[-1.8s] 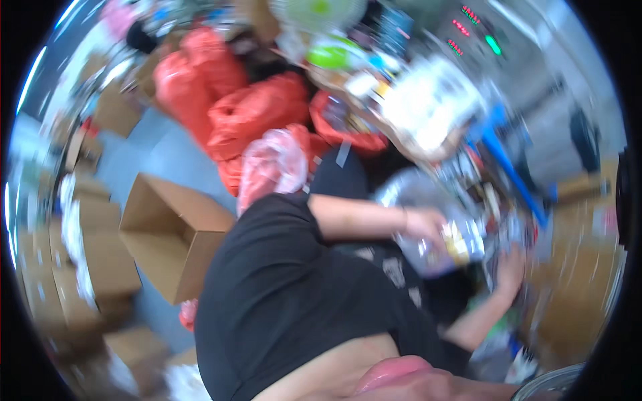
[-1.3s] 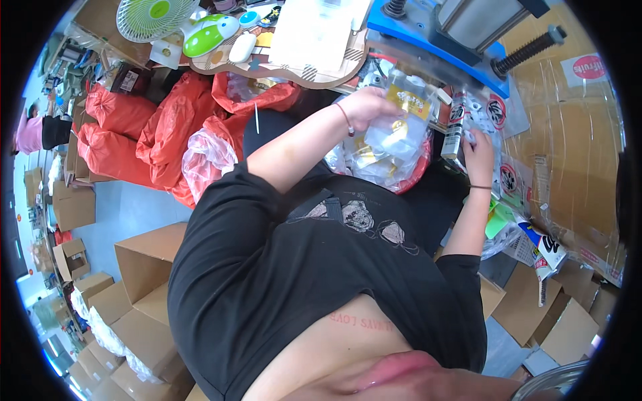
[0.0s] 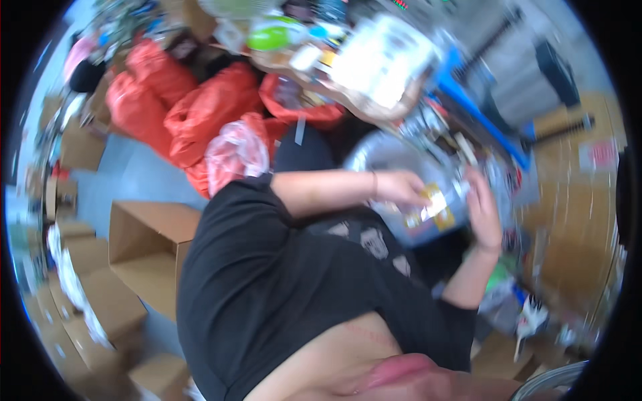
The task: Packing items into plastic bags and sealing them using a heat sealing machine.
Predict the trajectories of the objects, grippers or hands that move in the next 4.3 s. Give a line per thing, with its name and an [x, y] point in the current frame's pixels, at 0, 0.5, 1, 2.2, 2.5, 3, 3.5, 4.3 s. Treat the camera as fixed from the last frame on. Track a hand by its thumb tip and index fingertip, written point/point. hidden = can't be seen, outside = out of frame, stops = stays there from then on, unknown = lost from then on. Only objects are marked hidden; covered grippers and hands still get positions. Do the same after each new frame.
clear pouch with gold label: [426, 214] [430, 171] [431, 171] hidden hidden hidden hidden hidden
clear pouch with gold label: hidden hidden [385, 118] [431, 169] [431, 169] hidden hidden hidden
clear pouch with gold label: hidden hidden hidden [392, 78] [388, 121] [430, 191] [428, 163] hidden
white plastic spout: hidden hidden hidden hidden [497, 195] [468, 162] hidden hidden
left hand: [429, 206]/[425, 211] [431, 155]/[429, 149] [381, 123]/[379, 119] [417, 104]/[402, 85] [383, 124]/[384, 106] [427, 190]/[426, 191] [430, 162]/[433, 162] [413, 167]/[405, 162]
right hand: [470, 188]/[467, 175] [483, 201]/[490, 195] [483, 193]/[484, 190] [478, 200]/[482, 188] [493, 195]/[498, 188] [464, 169]/[460, 165] [483, 196]/[482, 179] [463, 187]/[464, 179]

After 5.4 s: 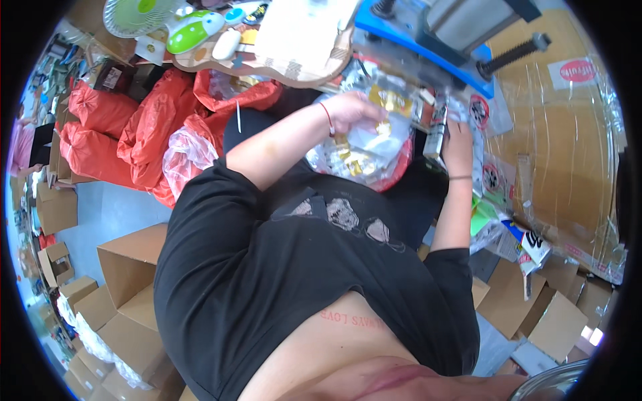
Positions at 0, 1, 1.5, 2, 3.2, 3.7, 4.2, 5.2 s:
clear pouch with gold label: hidden [383, 146] [397, 169] [388, 117] hidden hidden hidden hidden
clear pouch with gold label: hidden hidden hidden hidden [386, 154] [396, 168] [382, 116] hidden
white plastic spout: hidden hidden hidden [430, 135] [414, 105] [422, 125] hidden hidden
left hand: [388, 117]/[391, 116] [389, 139]/[384, 142] [400, 160]/[398, 166] [386, 113]/[389, 110] [384, 152]/[376, 156] [392, 170]/[393, 171] [380, 112]/[382, 113] [318, 80]/[316, 57]
right hand: [446, 131]/[448, 118] [422, 102]/[422, 107] [431, 129]/[429, 130] [434, 132]/[435, 133] [411, 99]/[421, 113] [418, 119]/[425, 125] [450, 133]/[456, 119] [457, 139]/[461, 134]

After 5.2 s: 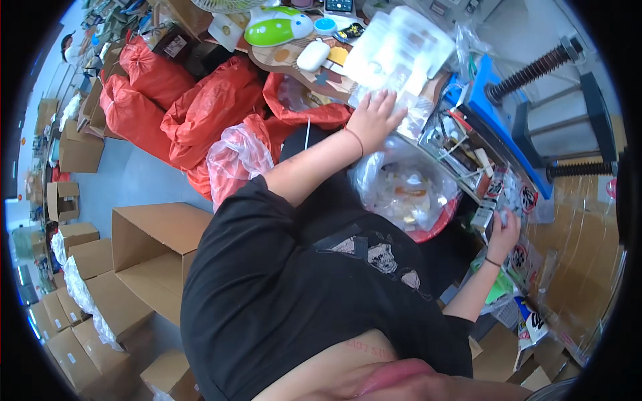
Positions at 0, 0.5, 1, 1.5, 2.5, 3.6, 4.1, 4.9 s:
clear pouch with gold label: [398, 108] [417, 140] [451, 226] [447, 195] [456, 180] hidden hidden hidden
clear pouch with gold label: hidden hidden hidden hidden [426, 171] [447, 183] [447, 183] hidden
clear pouch with gold label: hidden hidden hidden hidden hidden [407, 75] [398, 113] [441, 222]
white plastic spout: [503, 215] [508, 212] [484, 208] [465, 161] hidden hidden hidden hidden
white plastic spout: hidden hidden hidden hidden hidden hidden [504, 206] [473, 190]
left hand: [400, 125]/[406, 103] [398, 143]/[403, 139] [445, 223]/[442, 223] [442, 199]/[446, 195] [418, 174]/[413, 168] [429, 114]/[417, 96] [390, 124]/[393, 113] [442, 224]/[443, 224]
right hand: [500, 213]/[505, 209] [505, 214]/[506, 212] [492, 204]/[488, 199] [491, 210]/[496, 197] [482, 207]/[481, 200] [501, 206]/[510, 198] [505, 209]/[508, 198] [500, 207]/[503, 196]

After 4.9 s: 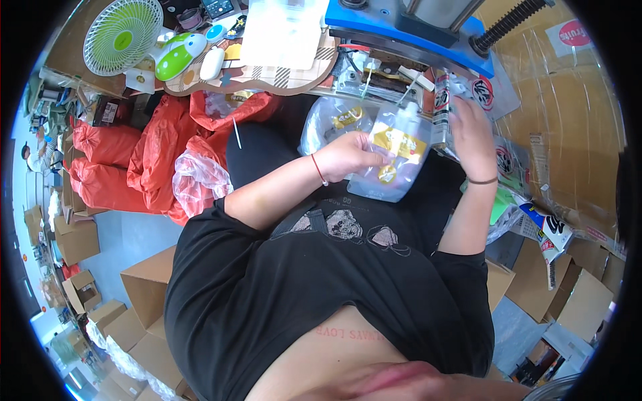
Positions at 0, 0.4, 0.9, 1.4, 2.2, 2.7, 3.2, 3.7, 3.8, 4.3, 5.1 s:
clear pouch with gold label: [392, 157] [382, 116] [384, 115] hidden hidden hidden hidden hidden hidden hidden hidden
clear pouch with gold label: hidden hidden [287, 88] [364, 151] [383, 143] [359, 105] [359, 105] hidden hidden hidden hidden
clear pouch with gold label: hidden hidden hidden hidden hidden hidden [371, 119] [397, 161] [390, 147] [386, 115] hidden
white plastic spout: hidden [461, 137] [478, 133] [409, 112] [403, 107] hidden hidden hidden hidden hidden hidden
white plastic spout: hidden hidden hidden hidden [468, 125] [455, 140] [408, 128] [420, 120] [402, 102] hidden hidden
white plastic spout: hidden hidden hidden hidden hidden hidden hidden hidden hidden [463, 131] [428, 106]
left hand: [391, 158]/[396, 159] [375, 102]/[379, 103] [309, 99]/[306, 82] [387, 143]/[388, 150] [390, 156]/[397, 150] [320, 48]/[294, 28] [348, 121]/[343, 123] [392, 164]/[397, 164] [388, 150]/[393, 147] [317, 49]/[292, 32] [379, 134]/[378, 137]
right hand: [450, 115]/[450, 103] [457, 140]/[461, 127] [474, 133]/[474, 128] [412, 110]/[410, 106] [447, 111]/[448, 94] [448, 141]/[450, 131] [414, 123]/[413, 122] [438, 116]/[435, 103] [461, 119]/[466, 109] [457, 130]/[462, 123] [434, 102]/[434, 98]

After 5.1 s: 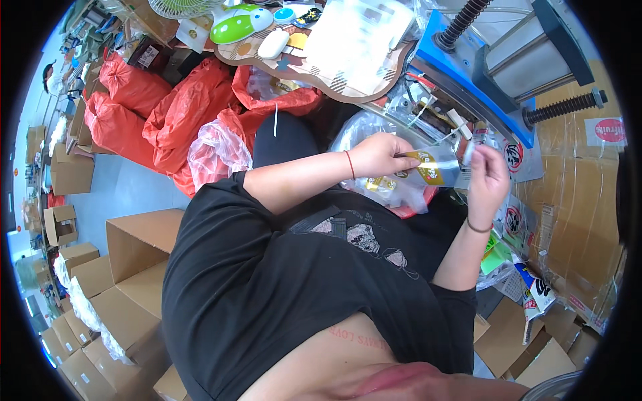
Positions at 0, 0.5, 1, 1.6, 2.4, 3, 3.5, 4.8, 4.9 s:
clear pouch with gold label: [423, 168] [426, 180] [424, 162] [423, 151] [423, 151] hidden hidden hidden hidden
clear pouch with gold label: hidden hidden hidden [364, 92] [381, 111] [406, 166] [420, 195] hidden hidden
white plastic spout: [467, 153] [462, 150] [446, 127] hidden hidden hidden hidden hidden hidden
white plastic spout: hidden hidden hidden hidden hidden [489, 180] [454, 162] hidden hidden
white plastic spout: hidden hidden hidden hidden hidden hidden hidden [457, 140] [459, 154]
left hand: [415, 165]/[412, 167] [422, 178]/[420, 178] [428, 168]/[431, 167] [355, 101]/[369, 81] [365, 110]/[370, 109] [405, 168]/[400, 168] [420, 190]/[422, 189] [415, 172]/[412, 167] [420, 175]/[417, 179]
right hand: [474, 152]/[475, 148] [468, 155]/[467, 151] [485, 170]/[489, 156] [488, 164]/[497, 147] [489, 167]/[497, 160] [486, 177]/[491, 174] [462, 160]/[459, 154] [471, 149]/[468, 146] [468, 151]/[466, 147]

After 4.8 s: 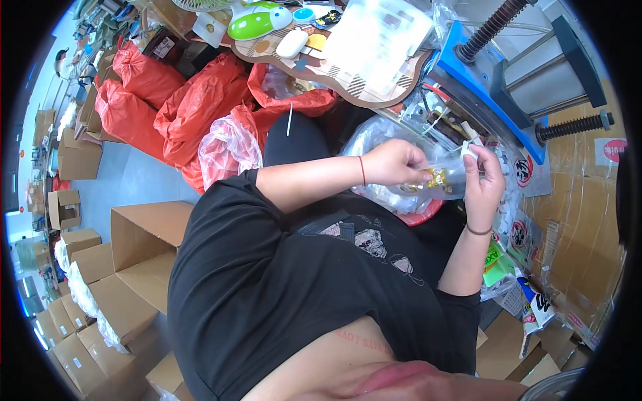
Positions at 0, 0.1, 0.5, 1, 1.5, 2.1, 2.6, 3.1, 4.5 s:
clear pouch with gold label: [429, 180] [428, 188] [434, 168] [434, 161] [434, 161] hidden hidden hidden hidden
clear pouch with gold label: hidden hidden hidden hidden hidden hidden [354, 85] [367, 85] [356, 109]
white plastic spout: [467, 150] [469, 165] [452, 130] [453, 132] [453, 134] hidden hidden hidden hidden
white plastic spout: hidden hidden hidden [495, 198] [499, 203] [499, 205] [501, 205] [497, 198] [461, 208]
left hand: [426, 180]/[423, 175] [430, 183]/[427, 187] [431, 176]/[438, 172] [362, 42]/[348, 21] [337, 14]/[329, 4] [339, 10]/[333, 3] [360, 109]/[371, 90] [366, 91]/[369, 85] [351, 114]/[354, 107]
right hand: [482, 161]/[479, 157] [479, 162]/[477, 158] [493, 200]/[497, 194] [489, 196]/[494, 200] [495, 198]/[496, 203] [496, 200]/[496, 204] [498, 197]/[503, 200] [496, 195]/[501, 197] [460, 207]/[456, 204]

